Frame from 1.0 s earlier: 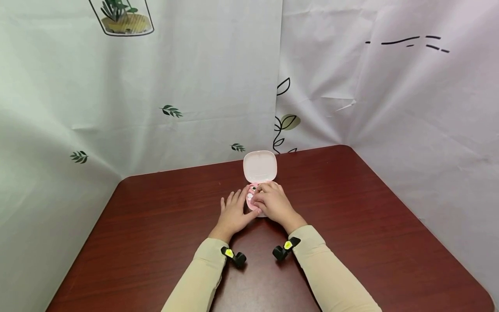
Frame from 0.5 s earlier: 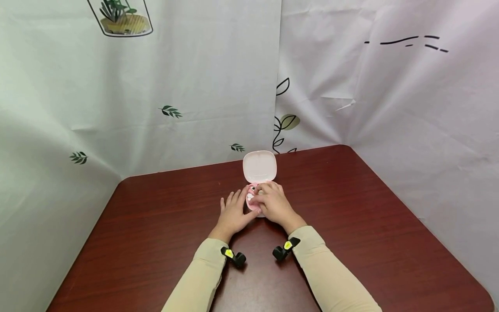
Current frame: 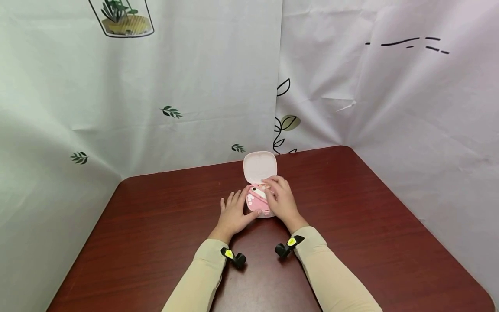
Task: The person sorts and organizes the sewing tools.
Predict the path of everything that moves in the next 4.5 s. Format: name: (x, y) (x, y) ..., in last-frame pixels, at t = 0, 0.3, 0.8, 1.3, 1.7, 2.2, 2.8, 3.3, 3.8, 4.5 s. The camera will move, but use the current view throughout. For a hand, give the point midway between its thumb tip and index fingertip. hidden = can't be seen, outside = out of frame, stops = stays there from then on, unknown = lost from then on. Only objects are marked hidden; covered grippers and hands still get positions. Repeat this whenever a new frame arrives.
pink sewing kit case with hinged lid: (261, 186) (261, 186) (260, 187) (260, 188) (262, 189) (263, 189) (265, 195) (263, 197) stops
left hand: (250, 199) (234, 183) (236, 179) (236, 182) (235, 181) (241, 163) (246, 175) (245, 179) (246, 190) (247, 195)
right hand: (261, 186) (278, 172) (273, 172) (272, 174) (273, 164) (269, 159) (268, 166) (268, 177) (269, 190) (269, 196)

